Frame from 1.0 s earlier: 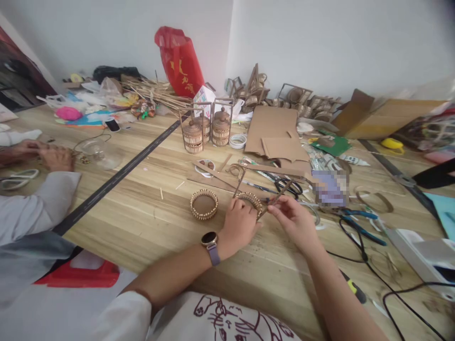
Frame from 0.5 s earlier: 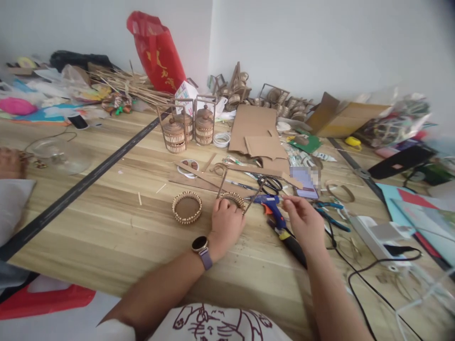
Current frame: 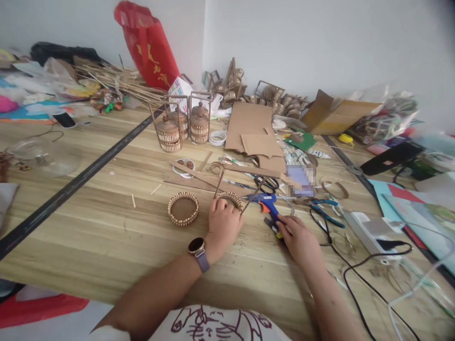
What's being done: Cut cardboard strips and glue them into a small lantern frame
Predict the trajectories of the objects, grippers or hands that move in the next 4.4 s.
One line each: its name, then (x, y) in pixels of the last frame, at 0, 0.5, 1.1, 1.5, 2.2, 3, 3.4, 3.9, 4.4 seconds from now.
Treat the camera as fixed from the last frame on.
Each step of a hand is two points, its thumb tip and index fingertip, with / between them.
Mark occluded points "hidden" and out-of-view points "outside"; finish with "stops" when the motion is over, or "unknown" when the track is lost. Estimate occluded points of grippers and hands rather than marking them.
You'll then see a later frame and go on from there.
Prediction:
left hand: (240, 215)/(236, 219) (240, 216)/(236, 219) (238, 218)/(237, 219) (241, 216)/(237, 221) (241, 218)/(236, 221) (240, 218)/(235, 221) (242, 219)/(236, 220) (242, 225)/(236, 219) (241, 221)/(237, 219)
right hand: (278, 222)/(274, 218) (246, 213)/(247, 208) (244, 213)/(240, 213) (283, 187)/(278, 183) (299, 164)/(297, 159) (307, 191)/(299, 185) (247, 215)/(246, 209) (247, 212)/(245, 211) (247, 212)/(245, 213)

